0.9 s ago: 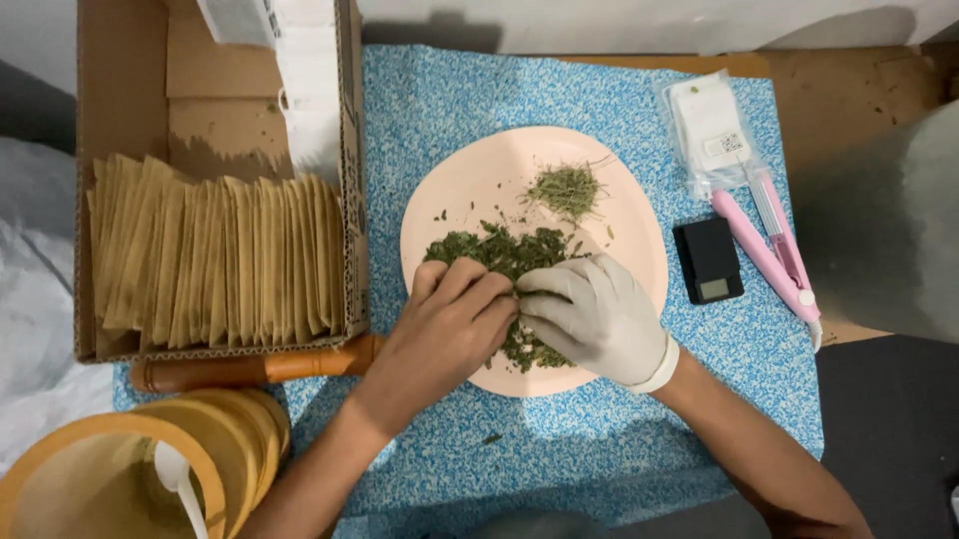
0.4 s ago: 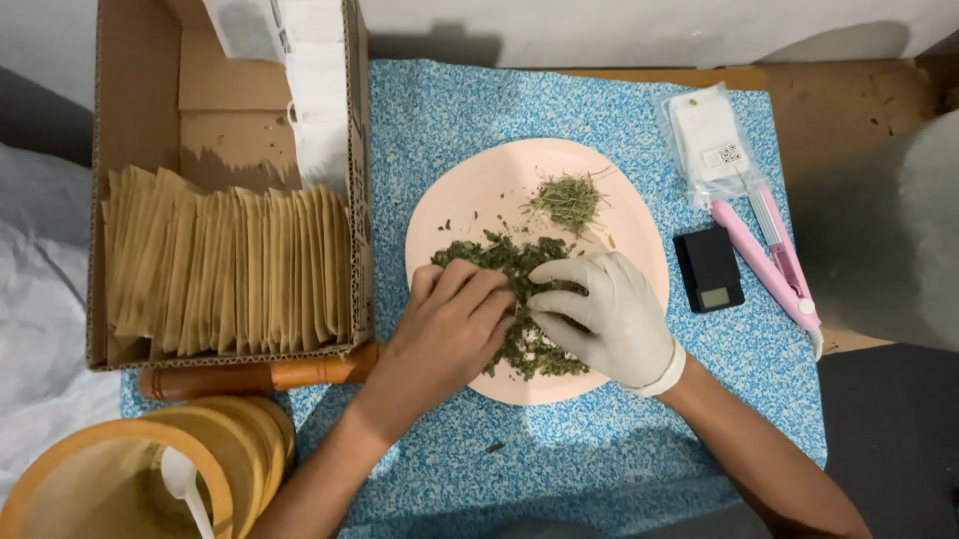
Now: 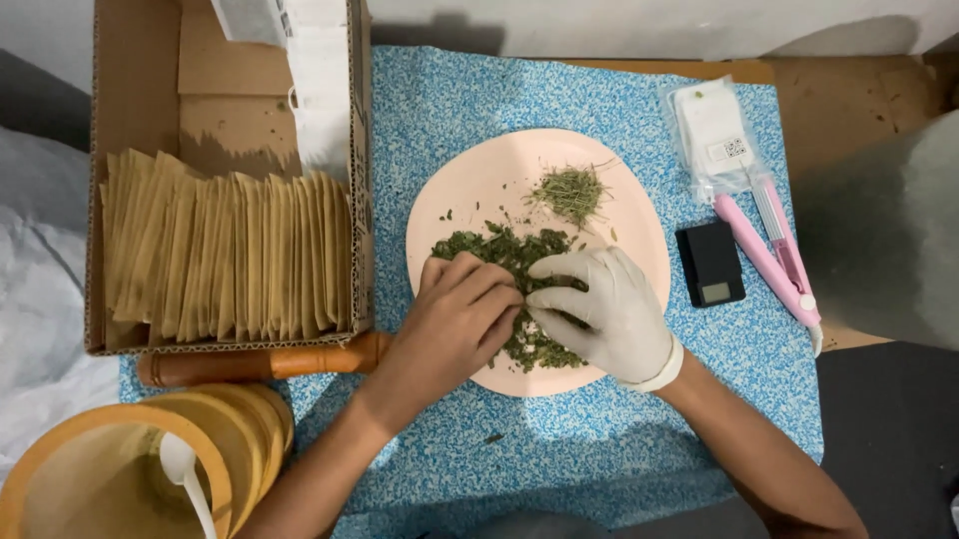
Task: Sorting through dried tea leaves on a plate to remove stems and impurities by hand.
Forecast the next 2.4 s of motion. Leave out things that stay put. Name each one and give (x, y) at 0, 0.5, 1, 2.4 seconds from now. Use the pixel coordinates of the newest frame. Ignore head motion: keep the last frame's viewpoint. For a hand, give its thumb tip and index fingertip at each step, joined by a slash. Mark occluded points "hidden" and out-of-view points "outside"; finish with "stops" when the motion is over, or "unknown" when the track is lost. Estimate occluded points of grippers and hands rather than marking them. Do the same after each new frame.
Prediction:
small dried tea stem: (524, 298) (541, 276) (557, 254) hidden
left hand: (524, 307)/(517, 314) (510, 300)/(507, 314) (513, 305)/(503, 314) (488, 309)/(504, 309)
right hand: (530, 307)/(533, 306) (532, 304)/(533, 299) (560, 258)/(556, 252) (580, 313)/(585, 294)

